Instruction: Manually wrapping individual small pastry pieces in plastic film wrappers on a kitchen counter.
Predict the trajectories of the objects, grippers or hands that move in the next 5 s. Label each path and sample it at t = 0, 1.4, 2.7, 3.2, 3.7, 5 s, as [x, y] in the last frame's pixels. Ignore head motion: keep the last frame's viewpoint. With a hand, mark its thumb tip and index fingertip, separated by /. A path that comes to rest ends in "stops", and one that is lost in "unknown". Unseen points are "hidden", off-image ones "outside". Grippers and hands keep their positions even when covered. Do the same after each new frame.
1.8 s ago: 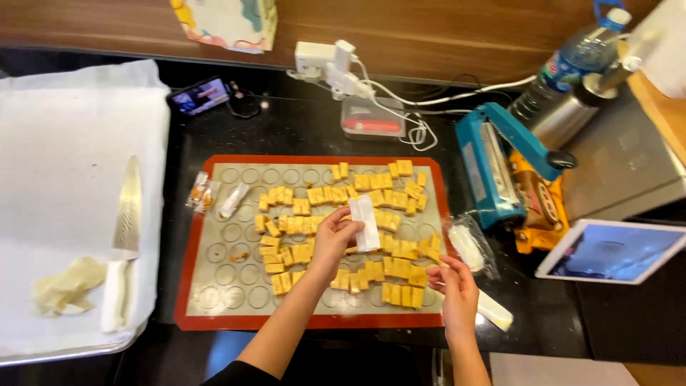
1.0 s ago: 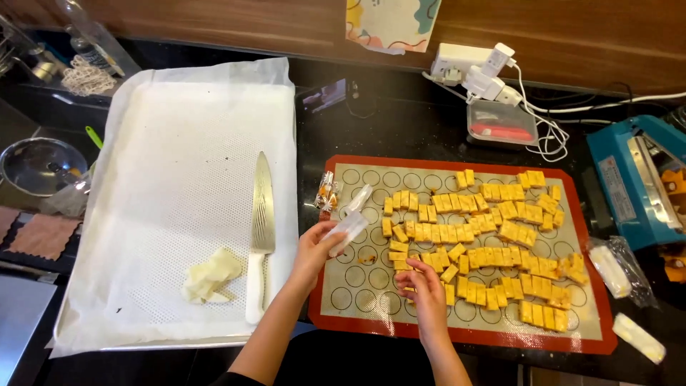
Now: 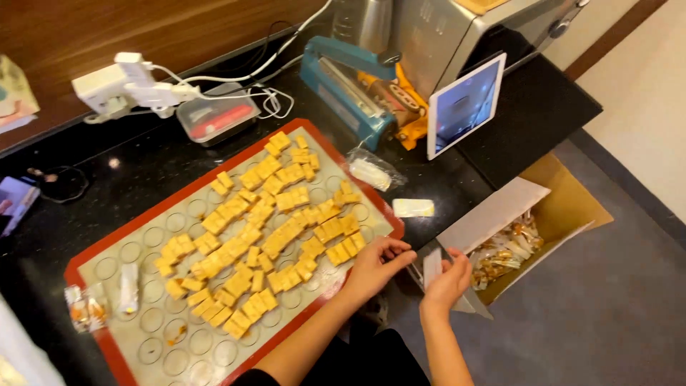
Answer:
translucent plastic wrapper: [433, 268] [302, 266] [151, 316] [173, 287] [151, 316] [123, 341]
stack of white plastic wrappers: [413, 208] [165, 370] [152, 368] stops
left hand: [413, 256]/[408, 249] [153, 384]/[162, 368] [154, 320]/[152, 319] [170, 299]/[168, 296] [151, 302]/[160, 296] [137, 337]/[135, 338]
right hand: [462, 258]/[448, 253] [299, 237]/[290, 242] [166, 300]/[163, 297] [181, 285]/[187, 275] [169, 329]/[167, 304] [184, 307]/[179, 306]

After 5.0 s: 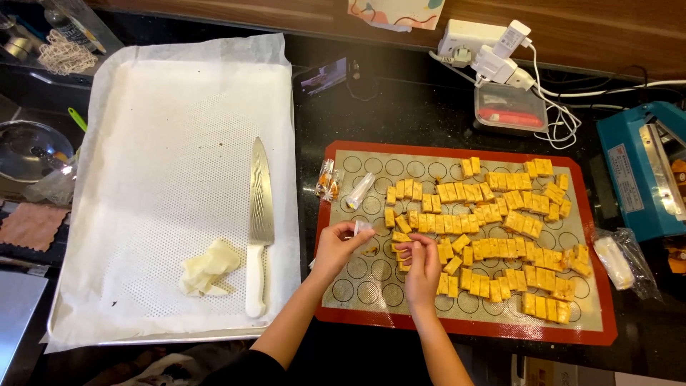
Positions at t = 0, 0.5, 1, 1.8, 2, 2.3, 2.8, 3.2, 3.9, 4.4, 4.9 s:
translucent plastic wrapper: [362, 228] [319, 229] [332, 185] [332, 200] [356, 211] [471, 270] [618, 359] [527, 327] [475, 299] [397, 243] [347, 220]
pastry in white wrapper: [360, 190] [355, 188] [346, 185] [352, 174] [377, 181] [493, 224] outside outside hidden hidden hidden
pair of pastries in clear printed wrappers: [329, 180] [329, 180] [329, 180] [336, 171] [364, 177] [475, 226] outside outside hidden hidden hidden
small yellow pastry piece: hidden hidden hidden hidden hidden hidden hidden hidden hidden [440, 235] [395, 217]
left hand: [374, 234]/[368, 233] [329, 219]/[322, 229] [342, 173]/[338, 187] [337, 182]/[342, 182] [366, 198]/[368, 199] [487, 272]/[485, 265] [639, 367]/[624, 353] [543, 321]/[539, 314] [486, 295]/[478, 297] [418, 245]/[408, 243] [361, 222]/[354, 221]
right hand: [416, 241]/[407, 236] [344, 178]/[350, 185] [341, 164]/[351, 173] [322, 169]/[339, 174] [353, 176]/[361, 178] [486, 216]/[481, 217] outside outside outside [467, 254]/[465, 245] [391, 226]/[399, 217]

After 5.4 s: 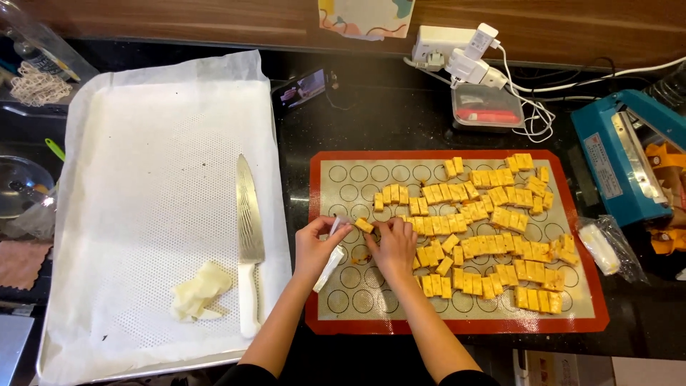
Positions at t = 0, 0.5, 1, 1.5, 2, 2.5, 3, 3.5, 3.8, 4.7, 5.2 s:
translucent plastic wrapper: [338, 226] [359, 225] [368, 230] [372, 234] [383, 234] [383, 233] [378, 226] [372, 225] [371, 223] [382, 228] [379, 223]
small yellow pastry piece: [363, 225] [395, 209] [396, 204] [404, 197] [410, 198] [404, 207] [405, 207] [403, 218] [395, 219] [398, 221] [393, 219]
left hand: [353, 229]/[345, 224] [371, 229]/[367, 224] [382, 237]/[377, 231] [371, 224]/[375, 227] [384, 237]/[383, 228] [381, 232]/[386, 231] [373, 221]/[377, 219] [363, 218]/[367, 215] [362, 216]/[367, 214] [376, 226]/[380, 221] [373, 220]/[381, 215]
right hand: [368, 238]/[376, 228] [396, 219]/[394, 211] [398, 217]/[397, 208] [406, 211]/[403, 203] [411, 211]/[406, 204] [404, 217]/[402, 208] [407, 219]/[405, 212] [409, 232]/[409, 222] [404, 227]/[396, 225] [403, 228]/[403, 227] [394, 224]/[392, 222]

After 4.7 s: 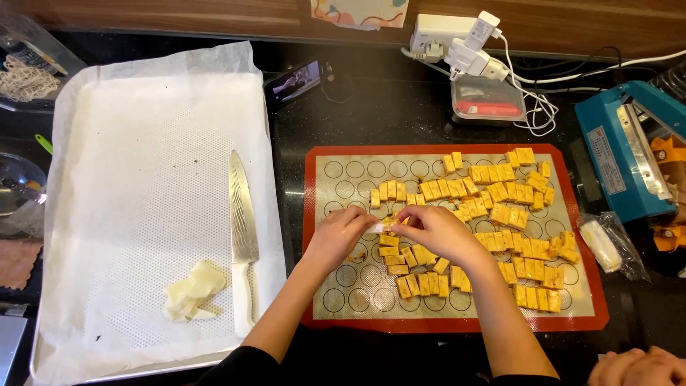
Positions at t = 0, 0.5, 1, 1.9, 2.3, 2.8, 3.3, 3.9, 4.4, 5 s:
translucent plastic wrapper: [375, 227] [372, 222] [371, 217] [366, 251] [367, 244] [361, 246] [344, 244] [346, 221] [366, 240] [428, 334]
small yellow pastry piece: [389, 223] [384, 221] [376, 217] [366, 252] [363, 249] [356, 253] [344, 250] [346, 230] [363, 246] [418, 337]
left hand: [369, 225]/[373, 220] [365, 220]/[374, 214] [363, 212]/[371, 208] [363, 239]/[370, 235] [367, 233]/[375, 229] [360, 224]/[368, 220] [345, 223]/[353, 219] [348, 223]/[352, 203] [367, 260]/[365, 227] [418, 349]/[413, 294]
right hand: [396, 229]/[396, 227] [386, 224]/[385, 221] [394, 212]/[391, 192] [372, 239]/[370, 221] [382, 228]/[375, 211] [384, 219]/[379, 202] [395, 216]/[383, 207] [412, 223]/[397, 214] [400, 262]/[389, 251] [425, 347]/[415, 322]

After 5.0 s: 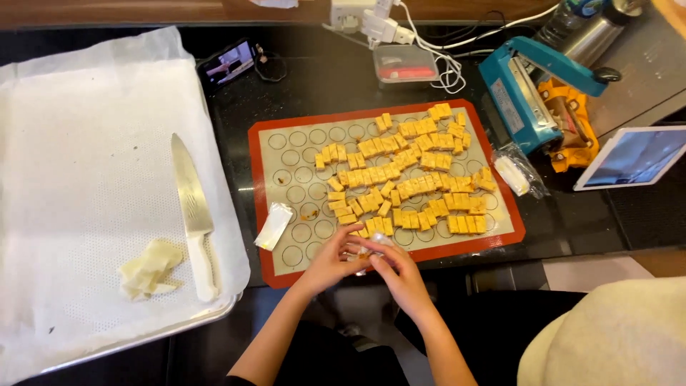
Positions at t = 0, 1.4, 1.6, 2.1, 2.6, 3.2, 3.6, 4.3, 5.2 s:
translucent plastic wrapper: [372, 247] [248, 177] stops
small yellow pastry piece: [364, 253] [248, 183] stops
translucent plastic wrapper: hidden [283, 212] [283, 214] [268, 213] [287, 205] [268, 196] [274, 199] [261, 195] [262, 204]
small yellow pastry piece: [336, 184] [336, 184] [336, 184] [336, 184] [336, 184] [326, 182] [320, 181] hidden [304, 192]
left hand: [368, 267]/[359, 225] [270, 240]/[279, 229] [273, 235]/[279, 228] [272, 213]/[268, 216] [286, 189]/[289, 192] [267, 181]/[272, 184] [271, 184]/[278, 189] [275, 193]/[266, 196] [277, 207]/[265, 204]
right hand: [370, 256]/[361, 241] [234, 155]/[237, 169] [239, 154]/[241, 163] [343, 179]/[334, 179] [341, 192]/[342, 189] [326, 184]/[335, 176] [320, 184]/[321, 178] [308, 196]/[300, 193] [299, 185]/[316, 191]

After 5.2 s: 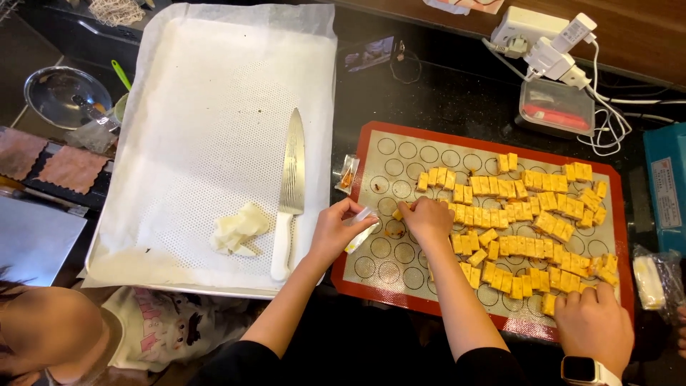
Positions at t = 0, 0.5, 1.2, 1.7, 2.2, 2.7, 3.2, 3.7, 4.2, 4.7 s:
translucent plastic wrapper: [363, 216] [354, 215] [358, 217] [361, 211] [365, 205] [372, 197] [374, 191] [387, 188] [388, 192] [391, 199]
small yellow pastry piece: [400, 212] [402, 209] [401, 207] [399, 207] [397, 206] [410, 199] [420, 199] [427, 190] [411, 194] [414, 198]
left hand: [378, 224]/[365, 216] [370, 222]/[355, 216] [366, 209]/[362, 214] [361, 208]/[360, 208] [362, 205]/[366, 205] [374, 196]/[374, 194] [379, 188]/[382, 185] [385, 185]/[388, 182] [387, 191]/[387, 184] [389, 199]/[391, 191]
right hand: [399, 204]/[412, 215] [407, 214]/[401, 201] [410, 212]/[406, 200] [408, 212]/[406, 202] [401, 213]/[406, 204] [407, 207]/[417, 204] [424, 207]/[428, 202] [436, 196]/[432, 191] [424, 194]/[416, 197] [414, 204]/[426, 201]

